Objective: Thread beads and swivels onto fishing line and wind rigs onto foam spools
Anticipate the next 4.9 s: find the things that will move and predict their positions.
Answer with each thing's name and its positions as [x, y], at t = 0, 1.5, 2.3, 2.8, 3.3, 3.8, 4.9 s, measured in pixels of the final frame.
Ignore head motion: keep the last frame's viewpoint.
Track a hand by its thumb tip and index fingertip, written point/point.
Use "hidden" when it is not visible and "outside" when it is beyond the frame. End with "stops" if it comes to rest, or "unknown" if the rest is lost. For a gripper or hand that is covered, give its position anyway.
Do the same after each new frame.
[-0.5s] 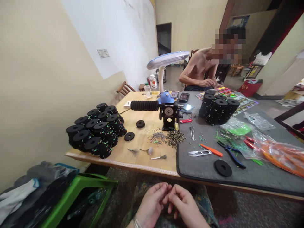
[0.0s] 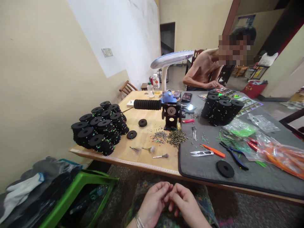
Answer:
left hand: [169, 184]/[171, 187] [172, 185]/[173, 188] [166, 178]/[166, 185] [143, 169]/[140, 176] [162, 180]/[162, 192] [159, 183]/[159, 194] [163, 161]/[168, 154]
right hand: [168, 193]/[171, 199] [169, 186]/[172, 194] [172, 192]/[171, 201] [187, 190]/[184, 193] [194, 191]/[186, 185] [193, 191]/[187, 184] [183, 179]/[185, 187]

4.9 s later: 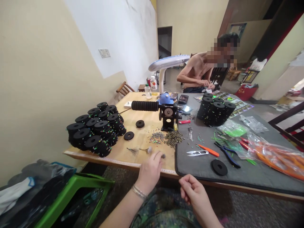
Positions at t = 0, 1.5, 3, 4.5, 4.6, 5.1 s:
white-stemmed threader with gray stopper tuft: [162, 156] [167, 188] [163, 186] [165, 189] [165, 190] [161, 185]
left hand: [160, 161]/[165, 154] [174, 189]/[171, 193] [169, 187]/[169, 190] [170, 192]/[171, 198] [171, 191]/[172, 197] [168, 183]/[170, 185]
right hand: [180, 178]/[182, 186] [172, 185]/[174, 192] [169, 189]/[173, 197] [173, 184]/[175, 192] [173, 184]/[175, 193] [170, 199]/[173, 202]

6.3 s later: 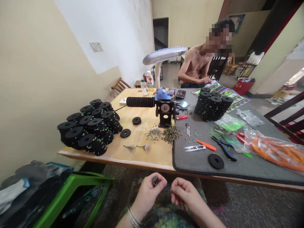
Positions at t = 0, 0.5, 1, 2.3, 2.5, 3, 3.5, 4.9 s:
white-stemmed threader with gray stopper tuft: [155, 181] [156, 179] [161, 174] [167, 189] [167, 189] [167, 189] [166, 188] [163, 153]
left hand: [168, 179]/[165, 186] [167, 176]/[166, 182] [173, 174]/[175, 172] [179, 187]/[180, 188] [180, 189]/[180, 188] [179, 188]/[178, 185] [179, 187]/[177, 184] [160, 154]/[165, 153]
right hand: [171, 185]/[172, 190] [167, 178]/[166, 177] [178, 168]/[180, 174] [202, 154]/[205, 156] [202, 153]/[205, 156] [203, 153]/[206, 155] [204, 154]/[207, 155] [196, 163]/[198, 169]

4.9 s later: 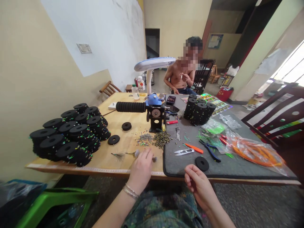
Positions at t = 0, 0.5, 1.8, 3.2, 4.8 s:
left hand: [151, 160]/[155, 158] [184, 191]/[183, 189] [179, 187]/[179, 191] [179, 191]/[179, 189] [155, 182]/[156, 181]
right hand: [185, 166]/[187, 172] [186, 164]/[187, 168] [197, 156]/[200, 157] [203, 156]/[205, 157] [188, 165]/[188, 170]

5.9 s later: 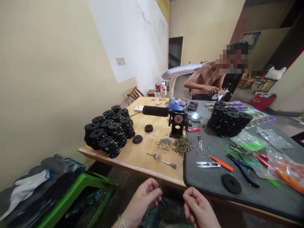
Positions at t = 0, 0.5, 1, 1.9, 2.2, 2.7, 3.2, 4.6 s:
thin threader with dark stopper tuft: [160, 198] [175, 206] [176, 207] [177, 203] [177, 205] [177, 208] [178, 208] [176, 205]
left hand: [162, 189]/[158, 190] [179, 205]/[174, 208] [178, 203]/[174, 205] [180, 203]/[176, 208] [178, 202]/[175, 206] [180, 204]/[176, 210] [182, 207]/[177, 213] [178, 200]/[175, 205]
right hand: [183, 191]/[185, 199] [177, 195]/[179, 204] [177, 197]/[181, 205] [179, 200]/[179, 206] [178, 199]/[180, 207] [183, 198]/[184, 205] [180, 201]/[181, 207] [177, 204]/[179, 213]

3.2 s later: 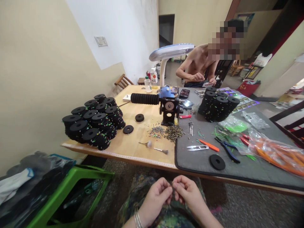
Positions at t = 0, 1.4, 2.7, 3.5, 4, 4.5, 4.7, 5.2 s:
left hand: [173, 186]/[169, 192] [170, 181]/[167, 185] [168, 183]/[168, 187] [166, 187]/[170, 190] [169, 188]/[171, 192] [169, 189]/[171, 193] [168, 189]/[170, 193] [170, 186]/[171, 190]
right hand: [172, 182]/[173, 187] [169, 185]/[171, 191] [168, 187]/[174, 194] [170, 183]/[174, 190] [174, 178]/[176, 185] [176, 178]/[178, 186] [175, 178]/[178, 186] [169, 187]/[171, 190]

